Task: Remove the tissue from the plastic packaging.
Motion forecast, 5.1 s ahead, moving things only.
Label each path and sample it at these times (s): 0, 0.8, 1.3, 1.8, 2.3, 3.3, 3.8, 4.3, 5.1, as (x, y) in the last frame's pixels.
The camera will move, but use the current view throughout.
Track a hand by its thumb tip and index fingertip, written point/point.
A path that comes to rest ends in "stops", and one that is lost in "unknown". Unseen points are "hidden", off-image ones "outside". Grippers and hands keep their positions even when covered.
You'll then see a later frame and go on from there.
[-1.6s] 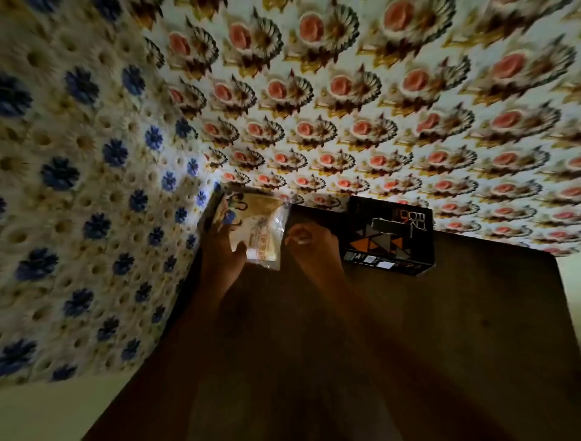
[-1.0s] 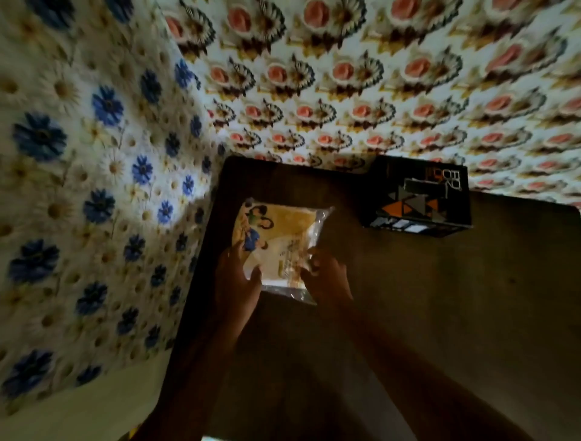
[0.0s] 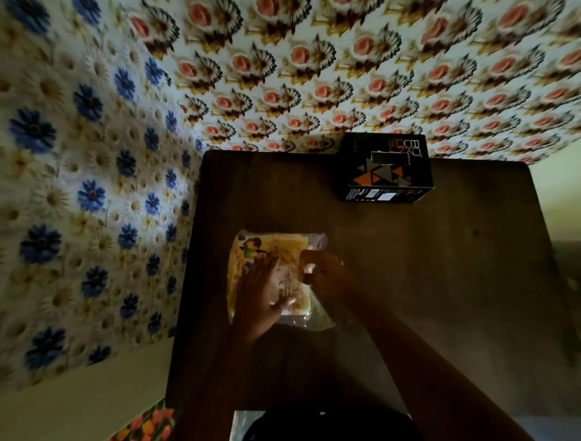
clear and yellow plastic packaging: (275, 277) (289, 279) (288, 278) (288, 277) (288, 277) (282, 277) (281, 277) (278, 278) (255, 281)
stack of white tissues with orange border: (275, 275) (275, 275) (275, 275) (275, 275) (275, 275) (276, 276) (274, 276) (284, 279) (309, 279)
left hand: (299, 294)/(277, 254) (300, 295)/(277, 254) (299, 295)/(277, 254) (300, 294)/(277, 254) (299, 294)/(277, 255) (253, 274)/(227, 256) (250, 278)/(227, 263) (223, 275)/(223, 272) (273, 288)/(271, 264)
right hand: (300, 275)/(296, 274) (350, 266)/(342, 269) (344, 260)/(340, 256) (343, 279)/(339, 258) (332, 286)/(338, 284) (308, 275)/(312, 274) (283, 279)/(297, 265) (295, 285)/(301, 272) (318, 284)/(330, 263)

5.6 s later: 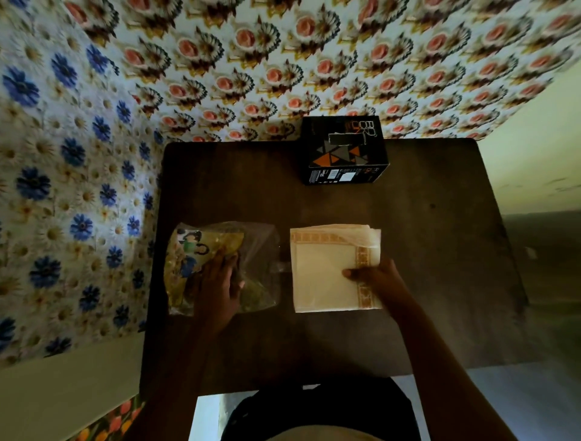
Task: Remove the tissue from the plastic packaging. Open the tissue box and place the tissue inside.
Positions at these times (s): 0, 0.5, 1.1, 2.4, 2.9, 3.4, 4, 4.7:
stack of white tissues with orange border: (335, 268) (384, 272) (372, 283) (368, 286) stops
black tissue box with orange triangles: (343, 150) (343, 150) (343, 150) (351, 177) (357, 182) (357, 171) (378, 166) (382, 157)
left hand: (242, 281)/(232, 260) (343, 260)/(325, 257) (350, 288)/(321, 275) (343, 181)/(323, 156) (344, 188)/(326, 167) (325, 178)/(315, 169) (396, 176)/(372, 147) (343, 161)/(344, 141)
right hand: (346, 274)/(346, 259) (395, 281)/(395, 259) (388, 283)/(384, 275) (394, 185)/(386, 183) (408, 188)/(410, 162) (429, 187)/(453, 155) (390, 210)/(414, 193) (396, 180)/(432, 122)

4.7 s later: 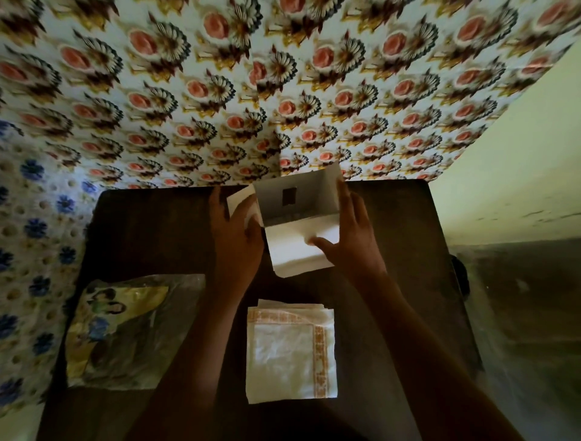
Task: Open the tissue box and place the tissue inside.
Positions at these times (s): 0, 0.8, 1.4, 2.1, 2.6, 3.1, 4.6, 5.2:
stack of white tissues with orange border: (291, 352) (291, 352) (291, 352) (298, 349) (299, 349) (301, 356) (307, 266) (283, 173)
black tissue box with orange triangles: (296, 214) (292, 226) (292, 240) stops
left hand: (252, 219)/(254, 198) (264, 244)/(251, 212) (223, 278)/(214, 260) (291, 343)/(273, 327) (293, 338)/(265, 325) (291, 352)/(285, 347) (289, 294)/(256, 241) (271, 210)/(247, 168)
right hand: (310, 239)/(341, 180) (301, 250)/(331, 224) (329, 283)/(364, 248) (314, 344)/(329, 322) (315, 344)/(329, 323) (315, 347)/(329, 324) (320, 308)/(332, 250) (302, 205)/(319, 171)

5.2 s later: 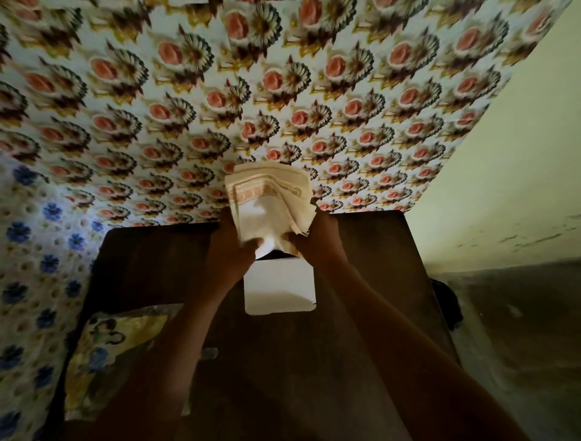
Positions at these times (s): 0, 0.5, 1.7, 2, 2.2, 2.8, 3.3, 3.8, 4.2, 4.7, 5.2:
stack of white tissues with orange border: (271, 207) (277, 215) (277, 224) (274, 228) (277, 226) (280, 242) (281, 242) (283, 243) (283, 243) (283, 243) hidden
black tissue box with orange triangles: (279, 266) (279, 266) (279, 266) (279, 266) (279, 266) (279, 266) (279, 266) (282, 261) (282, 259) (284, 258) (285, 250)
left hand: (262, 239)/(240, 204) (268, 245)/(248, 215) (269, 253)/(265, 220) (275, 243)/(253, 212) (271, 247)/(253, 215) (257, 254)/(257, 238) (257, 251)/(260, 236) (246, 245)/(224, 238) (261, 253)/(255, 238) (255, 278)/(257, 244) (260, 249)/(248, 207)
right hand: (288, 233)/(301, 205) (288, 242)/(304, 216) (308, 244)/(307, 224) (302, 246)/(302, 222) (287, 249)/(297, 213) (292, 254)/(291, 236) (295, 255)/(290, 237) (325, 242)/(339, 224) (303, 258)/(295, 249) (312, 278)/(307, 230) (313, 252)/(316, 210)

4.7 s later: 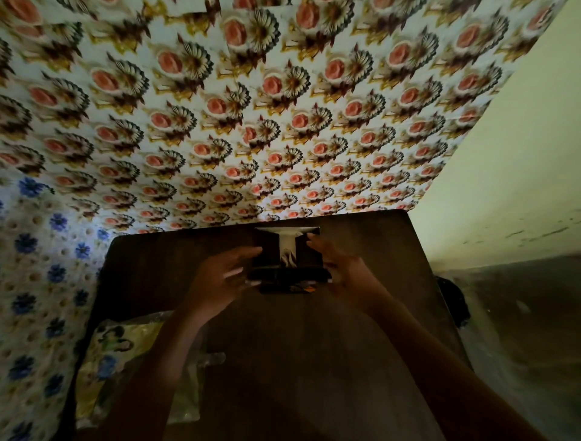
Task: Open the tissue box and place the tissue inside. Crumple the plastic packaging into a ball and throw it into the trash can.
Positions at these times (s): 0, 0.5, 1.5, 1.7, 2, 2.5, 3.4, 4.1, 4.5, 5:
clear and yellow plastic packaging: (136, 369) (136, 369) (136, 369) (136, 369) (136, 369) (136, 369) (136, 369) (136, 369) (148, 368) (163, 342)
stack of white tissues with orange border: (288, 247) hidden hidden hidden hidden (291, 256) (275, 224) stops
black tissue box with orange triangles: (289, 262) (289, 255) (299, 260) (321, 267) (337, 276) (293, 265) (276, 232) stops
left hand: (260, 283)/(261, 248) (264, 253)/(251, 212) (270, 254)/(269, 231) (306, 263)/(296, 247) (326, 287)/(300, 265) (278, 293)/(258, 258) (259, 256)/(244, 229) (211, 335)/(205, 322) (125, 400)/(109, 386) (118, 398)/(99, 366)
right hand: (317, 281)/(311, 233) (317, 255)/(319, 213) (332, 253)/(325, 229) (358, 252)/(350, 246) (367, 245)/(362, 256) (328, 263)/(319, 252) (307, 227)/(303, 227) (259, 317)/(254, 312) (187, 365)/(184, 356) (180, 357)/(177, 326)

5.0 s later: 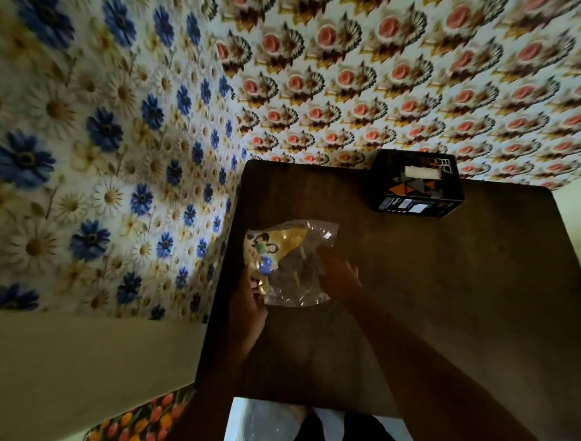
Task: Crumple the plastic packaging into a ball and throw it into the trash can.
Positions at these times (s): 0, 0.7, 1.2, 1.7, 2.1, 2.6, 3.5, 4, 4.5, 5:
clear and yellow plastic packaging: (289, 263) (299, 271) (303, 288) (307, 287) (310, 270) (326, 268) (487, 328) outside outside outside
left hand: (267, 297)/(251, 265) (278, 280)/(272, 267) (318, 317)/(299, 298) (318, 285)/(292, 257) (313, 271)/(309, 272) (328, 293)/(331, 282) (520, 361)/(502, 346) outside outside outside
right hand: (320, 276)/(316, 249) (327, 287)/(337, 267) (321, 295)/(315, 293) (319, 287)/(309, 265) (330, 277)/(329, 256) (341, 283)/(339, 267) (545, 368)/(545, 352) outside outside outside

